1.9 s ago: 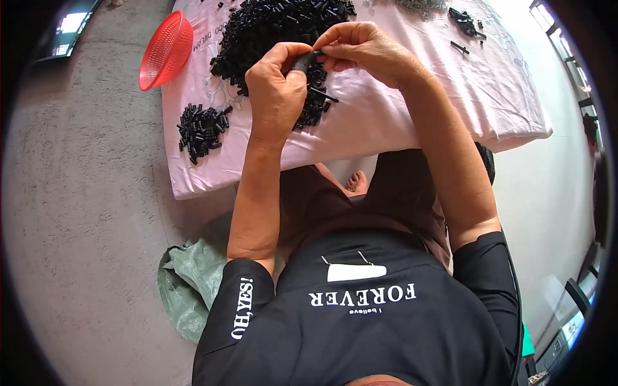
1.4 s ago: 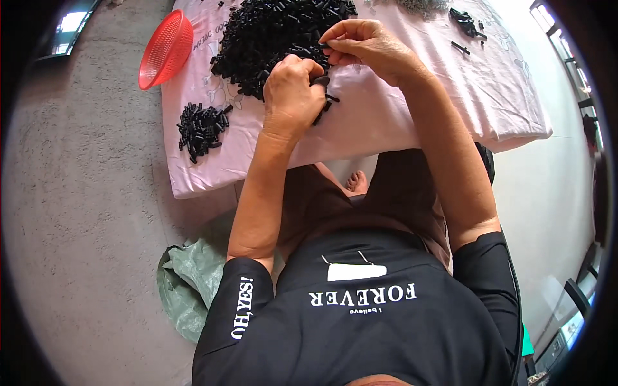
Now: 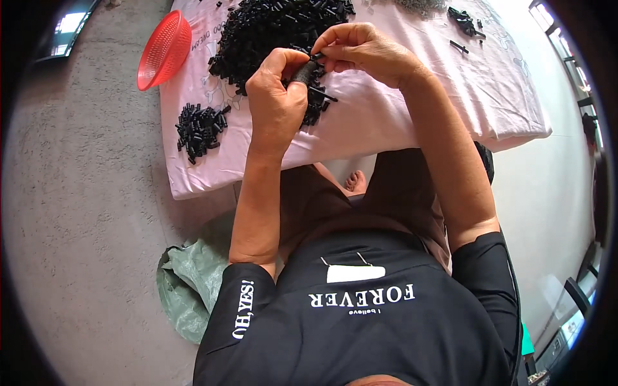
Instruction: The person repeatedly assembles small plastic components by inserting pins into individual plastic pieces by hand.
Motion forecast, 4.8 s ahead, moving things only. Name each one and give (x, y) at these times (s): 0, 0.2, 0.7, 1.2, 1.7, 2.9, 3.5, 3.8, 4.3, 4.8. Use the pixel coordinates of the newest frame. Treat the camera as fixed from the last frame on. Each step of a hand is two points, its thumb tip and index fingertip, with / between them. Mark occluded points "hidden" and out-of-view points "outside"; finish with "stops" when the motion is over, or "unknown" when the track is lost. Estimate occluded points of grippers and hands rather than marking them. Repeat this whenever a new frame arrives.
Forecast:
small black plastic piece: (317, 56) (316, 56) (313, 58) (313, 55) (318, 52) (318, 64) (291, 72) (232, 102) hidden hidden
left hand: (295, 80)/(304, 62) (295, 80)/(303, 63) (294, 83)/(303, 66) (291, 85)/(301, 66) (299, 78)/(306, 60) (311, 78)/(321, 53) (297, 82)/(304, 58) (238, 109)/(237, 92) (226, 112)/(227, 102) (277, 106)/(284, 92)
right hand: (321, 52)/(313, 53) (320, 51)/(311, 52) (321, 51)/(316, 51) (319, 49)/(312, 49) (322, 44)/(312, 43) (320, 56)/(311, 49) (318, 56)/(309, 54) (318, 43)/(308, 40) (317, 44)/(309, 42) (331, 28)/(328, 30)

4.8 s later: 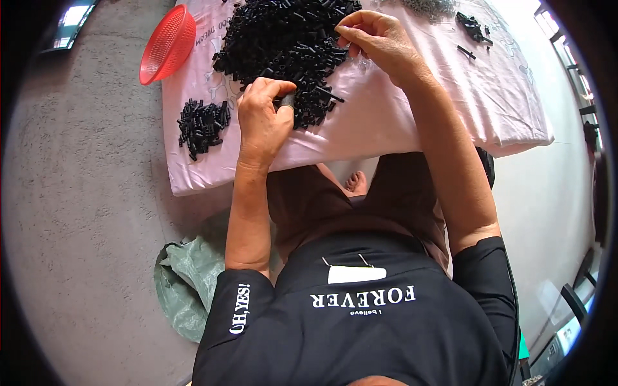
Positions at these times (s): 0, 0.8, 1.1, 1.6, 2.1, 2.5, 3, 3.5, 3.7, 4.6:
thin metal pin: hidden hidden (351, 21) (360, 13) (335, 36) (333, 34) (344, 16) (347, 15) (347, 13) (337, 28)
small black plastic piece: hidden hidden hidden hidden (319, 52) (330, 40) hidden hidden hidden hidden
left hand: (282, 104)/(290, 90) (291, 97)/(301, 83) (292, 91)/(298, 80) (310, 62)/(317, 43) (307, 70)/(317, 45) (319, 63)/(329, 32) (348, 71)/(357, 61) (339, 75)/(348, 68) (339, 78)/(348, 70) (331, 86)/(338, 75)
right hand: (341, 28)/(337, 30) (333, 42)/(332, 42) (354, 23)/(347, 21) (370, 14)/(364, 12) (348, 28)/(341, 28) (338, 36)/(333, 34) (359, 17)/(347, 16) (359, 14)/(349, 16) (357, 15)/(349, 16) (347, 28)/(339, 26)

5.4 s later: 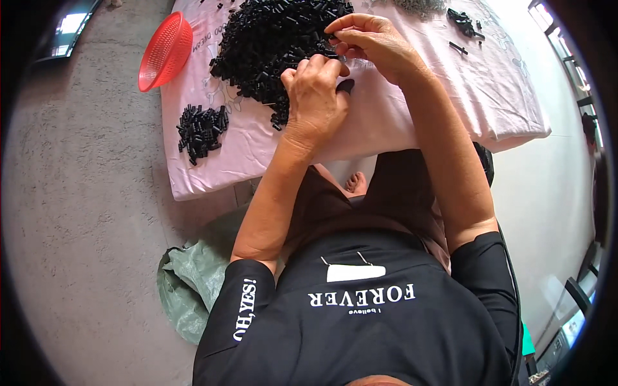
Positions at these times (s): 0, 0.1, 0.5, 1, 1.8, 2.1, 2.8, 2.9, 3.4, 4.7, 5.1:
thin metal pin: (328, 34) (328, 34) (325, 49) (315, 62) (319, 49) (323, 46) (319, 56) (318, 56) (319, 55) (318, 59) (316, 59)
left hand: (329, 88)/(338, 76) (332, 89)/(342, 77) (311, 79)/(317, 61) (303, 81)/(308, 56) (311, 72)/(313, 52) (304, 75)/(307, 45) (303, 75)/(311, 47) (301, 76)/(309, 46) (294, 99)/(305, 88) (294, 118)/(305, 108) (292, 119)/(303, 106)
right hand: (337, 31)/(328, 30) (335, 31)/(327, 30) (329, 41)/(325, 43) (318, 62)/(317, 62) (323, 47)/(325, 56) (326, 43)/(319, 50) (321, 53)/(316, 57) (322, 54)/(314, 56) (322, 52)/(317, 56) (322, 57)/(317, 60) (321, 58)/(317, 61)

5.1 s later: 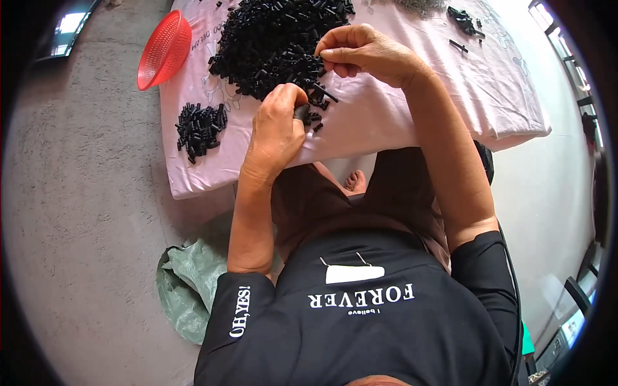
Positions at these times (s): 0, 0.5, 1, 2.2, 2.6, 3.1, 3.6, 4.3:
left hand: (293, 116)/(304, 103) (290, 98)/(302, 70) (305, 82)/(307, 61) (305, 82)/(312, 63) (302, 81)/(308, 63) (306, 82)/(305, 59) (310, 89)/(323, 51) (312, 91)/(324, 58)

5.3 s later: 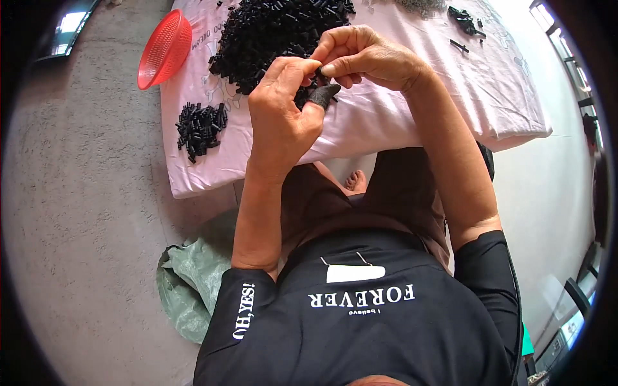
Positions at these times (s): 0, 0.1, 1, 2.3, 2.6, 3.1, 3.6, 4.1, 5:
small black plastic piece: (320, 74) (320, 74) (222, 109) (229, 110) stops
thin metal pin: hidden hidden hidden (335, 23) (338, 22) (345, 17) (343, 17) (343, 19) (318, 29)
left hand: (311, 93)/(317, 65) (311, 94)/(318, 66) (231, 111)/(227, 95) (309, 72)/(319, 58) (309, 79)/(317, 61) (289, 59)/(297, 41) (296, 45)/(303, 33) (313, 44)/(315, 33) (315, 64)/(322, 58)
right hand: (324, 69)/(314, 63) (325, 72)/(316, 66) (320, 45)/(311, 43) (340, 22)/(336, 23) (340, 21)/(336, 23) (349, 16)/(344, 19) (348, 16)/(342, 16) (348, 18)/(342, 16) (327, 35)/(319, 29)

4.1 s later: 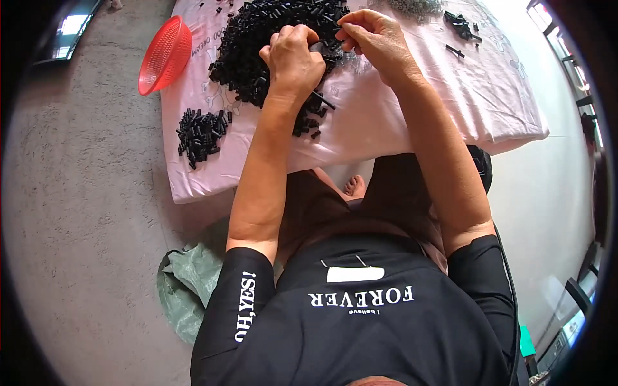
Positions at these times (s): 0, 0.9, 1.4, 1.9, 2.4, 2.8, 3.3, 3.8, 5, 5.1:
thin metal pin: (341, 26) (316, 37) (318, 44) (314, 54) (315, 50) (319, 43) (317, 52) (314, 55) (319, 50) (320, 48)
small black plastic piece: hidden hidden (315, 66) (310, 57) (308, 51) (315, 45) (314, 54) (311, 57) (319, 56) (321, 54)
left hand: (311, 51)/(313, 40) (313, 72)/(320, 65) (314, 85)/(320, 75) (296, 73)/(300, 58) (303, 68)/(306, 59) (305, 84)/(315, 69) (298, 72)/(299, 61) (297, 72)/(299, 55) (302, 84)/(307, 67) (301, 86)/(304, 67)
right hand: (345, 25)/(339, 23) (325, 43)/(316, 36) (323, 43)/(317, 40) (318, 54)/(313, 52) (320, 55)/(313, 54) (326, 41)/(317, 39) (323, 48)/(316, 48) (321, 51)/(314, 54) (320, 48)/(318, 62) (321, 44)/(318, 58)

